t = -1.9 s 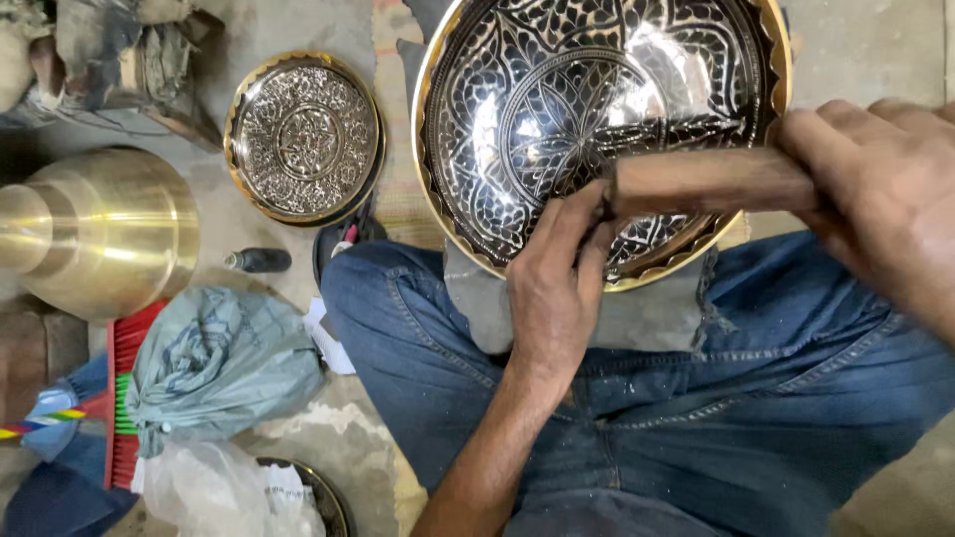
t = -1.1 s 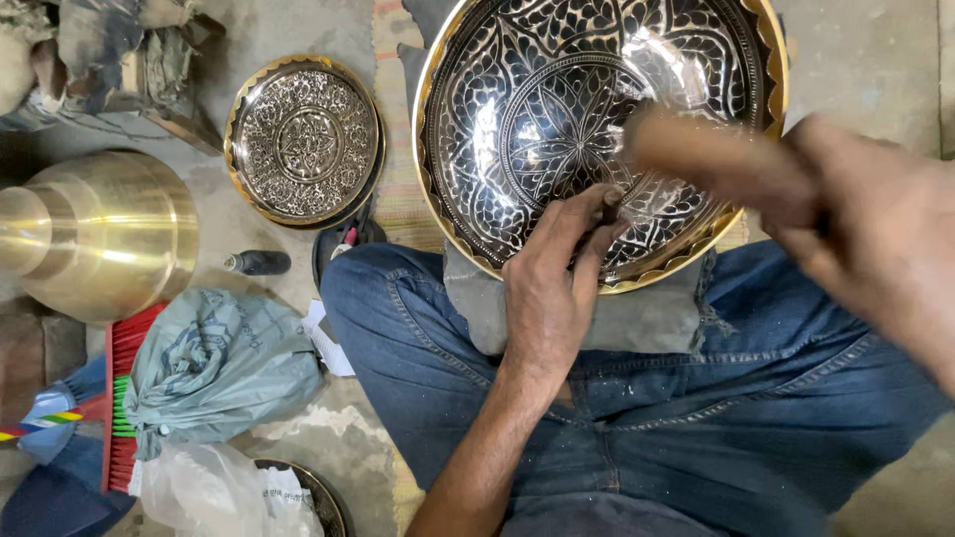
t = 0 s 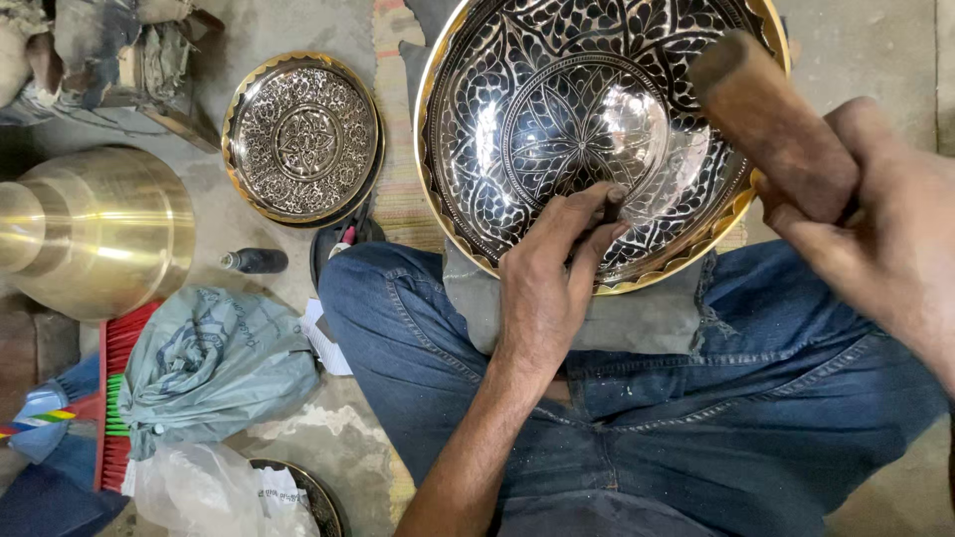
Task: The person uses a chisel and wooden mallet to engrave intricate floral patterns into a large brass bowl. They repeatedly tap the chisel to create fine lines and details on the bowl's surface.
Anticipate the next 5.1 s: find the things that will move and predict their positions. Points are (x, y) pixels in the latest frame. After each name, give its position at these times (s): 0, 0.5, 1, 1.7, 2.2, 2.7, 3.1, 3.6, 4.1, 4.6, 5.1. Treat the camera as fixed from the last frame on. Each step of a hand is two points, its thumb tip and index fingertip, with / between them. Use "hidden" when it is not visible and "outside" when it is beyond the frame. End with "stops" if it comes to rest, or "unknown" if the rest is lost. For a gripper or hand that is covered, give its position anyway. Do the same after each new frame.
wooden mallet stick: (776, 127) (763, 154) (721, 203) (728, 225) (724, 222) (742, 198) (768, 164) (717, 218) (752, 201) (784, 168) (726, 216)
right hand: (783, 205)/(821, 162) (789, 218)/(798, 160) (806, 242)/(802, 185) (765, 288)/(781, 205) (769, 268)/(779, 219) (804, 261)/(809, 208) (769, 243)/(810, 201) (774, 266)/(789, 224) (781, 259)/(804, 216) (778, 244)/(831, 210) (772, 268)/(794, 230)

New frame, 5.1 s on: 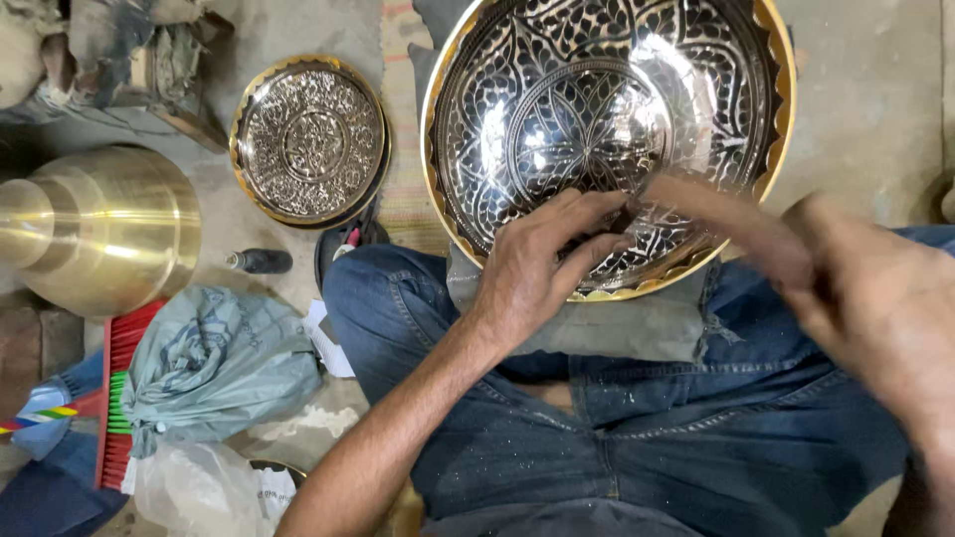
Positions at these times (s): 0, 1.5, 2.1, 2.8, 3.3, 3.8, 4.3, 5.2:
wooden mallet stick: (731, 224) (744, 224) (730, 242) (799, 225) (797, 237) (866, 231) (879, 255) (772, 166)
small metal chisel: (619, 218) (624, 225) (620, 230) (627, 231) (625, 233) (626, 236) (626, 238) (541, 210)
left hand: (621, 243)/(624, 197) (619, 250)/(623, 202) (618, 256)/(625, 206) (618, 259)/(628, 211) (617, 260)/(628, 214) (617, 262)/(629, 217) (610, 264)/(627, 220) (563, 227)/(553, 187)
right hand: (778, 276)/(800, 239) (770, 281)/(801, 232) (776, 293)/(795, 251) (767, 289)/(827, 270) (747, 304)/(806, 286) (745, 297)/(800, 280) (769, 294)/(822, 260) (725, 236)/(764, 215)

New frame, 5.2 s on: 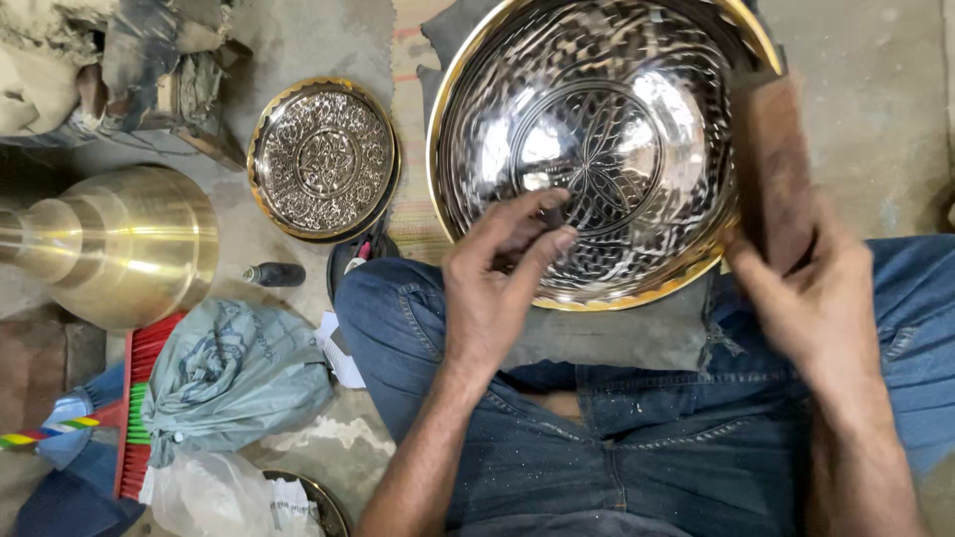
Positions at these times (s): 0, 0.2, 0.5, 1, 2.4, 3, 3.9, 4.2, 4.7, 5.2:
wooden mallet stick: (774, 176) (786, 133) (782, 189) (822, 201) (749, 200) (747, 208) (755, 211) (780, 204) (749, 241) (758, 248)
small metal chisel: (546, 222) (601, 222) (632, 224) (515, 202) (643, 220) (640, 223) (641, 225) (643, 226) stops
left hand: (567, 239)/(557, 200) (619, 245)/(615, 204) (645, 249)/(640, 207) (533, 208)/(520, 183) (654, 246)/(648, 202) (650, 248)/(649, 207) (648, 253)/(647, 211) (646, 254)/(647, 212) (648, 251)/(654, 206) (650, 255)/(655, 209)
right hand: (730, 245)/(769, 224) (746, 207)/(795, 172) (763, 259)/(828, 215) (741, 242)/(802, 185) (819, 236)/(808, 186) (812, 248)/(820, 210) (800, 263)/(809, 215) (787, 268)/(824, 217) (801, 294)/(811, 243) (796, 302)/(806, 254)

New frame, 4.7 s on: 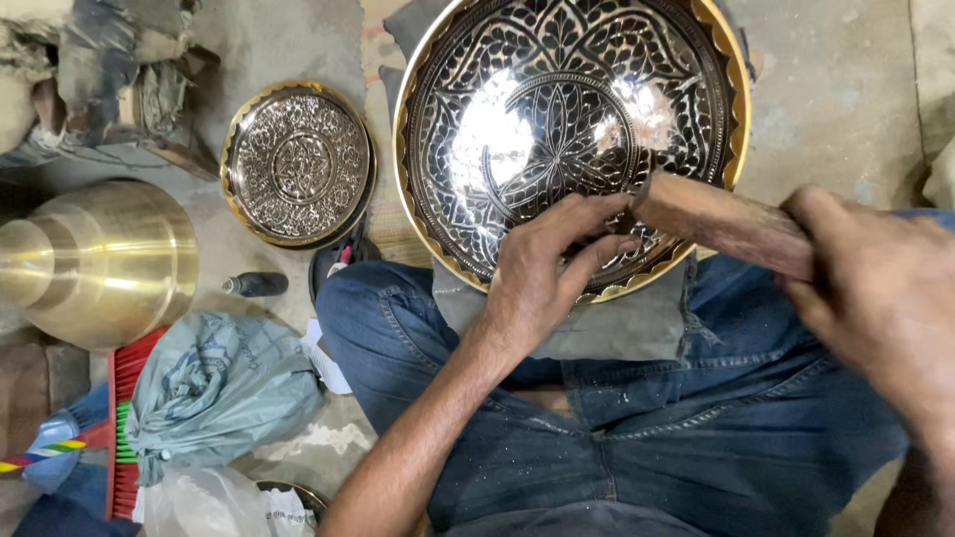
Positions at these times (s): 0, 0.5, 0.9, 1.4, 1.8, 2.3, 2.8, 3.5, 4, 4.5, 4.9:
wooden mallet stick: (725, 225) (735, 233) (778, 217) (782, 212) (798, 204) (787, 201) (706, 223) (706, 231) (726, 223) (782, 196) (725, 238)
small metal chisel: (619, 222) (623, 220) (625, 222) (625, 224) (629, 225) (608, 229) (601, 225) (601, 229) (611, 227) stops
left hand: (625, 241)/(628, 196) (627, 245)/(630, 199) (629, 244)/(632, 195) (629, 249)/(635, 204) (626, 251)/(634, 203) (615, 253)/(623, 216) (607, 253)/(607, 206) (608, 252)/(609, 210) stops
right hand: (778, 276)/(785, 225) (773, 284)/(781, 236) (779, 288)/(808, 231) (777, 283)/(802, 231) (770, 263)/(807, 225) (774, 271)/(831, 206) (763, 279)/(767, 217) (752, 279)/(761, 235) (756, 276)/(783, 231) (741, 263)/(794, 228) (742, 296)/(778, 251)

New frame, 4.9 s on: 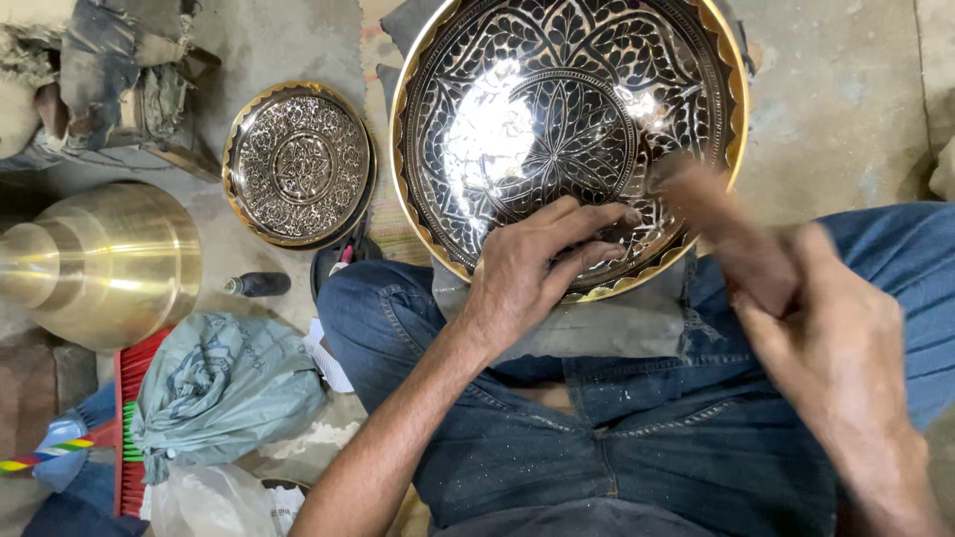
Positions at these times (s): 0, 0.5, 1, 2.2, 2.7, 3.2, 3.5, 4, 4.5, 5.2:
wooden mallet stick: (727, 234) (794, 221) (776, 241) (768, 259) (721, 269) (687, 268) (748, 215) (645, 182) (657, 197) (643, 199)
small metal chisel: (615, 231) (619, 229) (620, 234) (616, 242) (615, 246) (605, 252) (553, 225) (554, 226) (552, 230) (552, 234)
left hand: (611, 250)/(616, 206) (610, 254)/(624, 210) (612, 258)/(625, 215) (606, 266)/(624, 221) (606, 273)/(628, 225) (606, 275)/(624, 235) (571, 243)/(564, 209) (570, 247)/(557, 219) stops
right hand: (744, 293)/(780, 248) (750, 277)/(800, 247) (743, 289)/(792, 274) (744, 304)/(801, 285) (739, 337)/(776, 288) (714, 324)/(730, 272) (728, 278)/(782, 234) (711, 195)/(723, 158) (731, 207)/(733, 166) (741, 205)/(737, 177)

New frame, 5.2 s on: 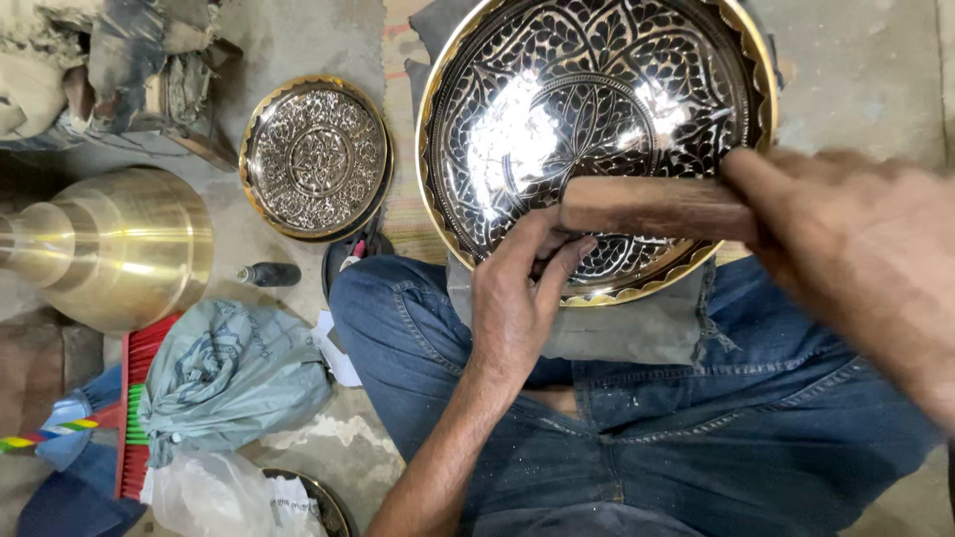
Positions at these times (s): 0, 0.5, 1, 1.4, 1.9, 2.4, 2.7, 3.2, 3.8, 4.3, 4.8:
wooden mallet stick: (660, 207) (667, 209) (659, 209) (659, 230) (691, 212) (677, 218) (672, 237) (695, 221) (772, 123) (663, 194) (668, 134)
right hand: (758, 217)/(756, 189) (720, 228)/(746, 201) (720, 232)/(740, 194) (741, 266)/(758, 234) (745, 261)/(761, 220) (730, 282)/(756, 228) (735, 289)/(752, 235) (742, 286)/(764, 227) (738, 210)/(798, 168) (735, 243)/(724, 168) (729, 188)/(749, 149)

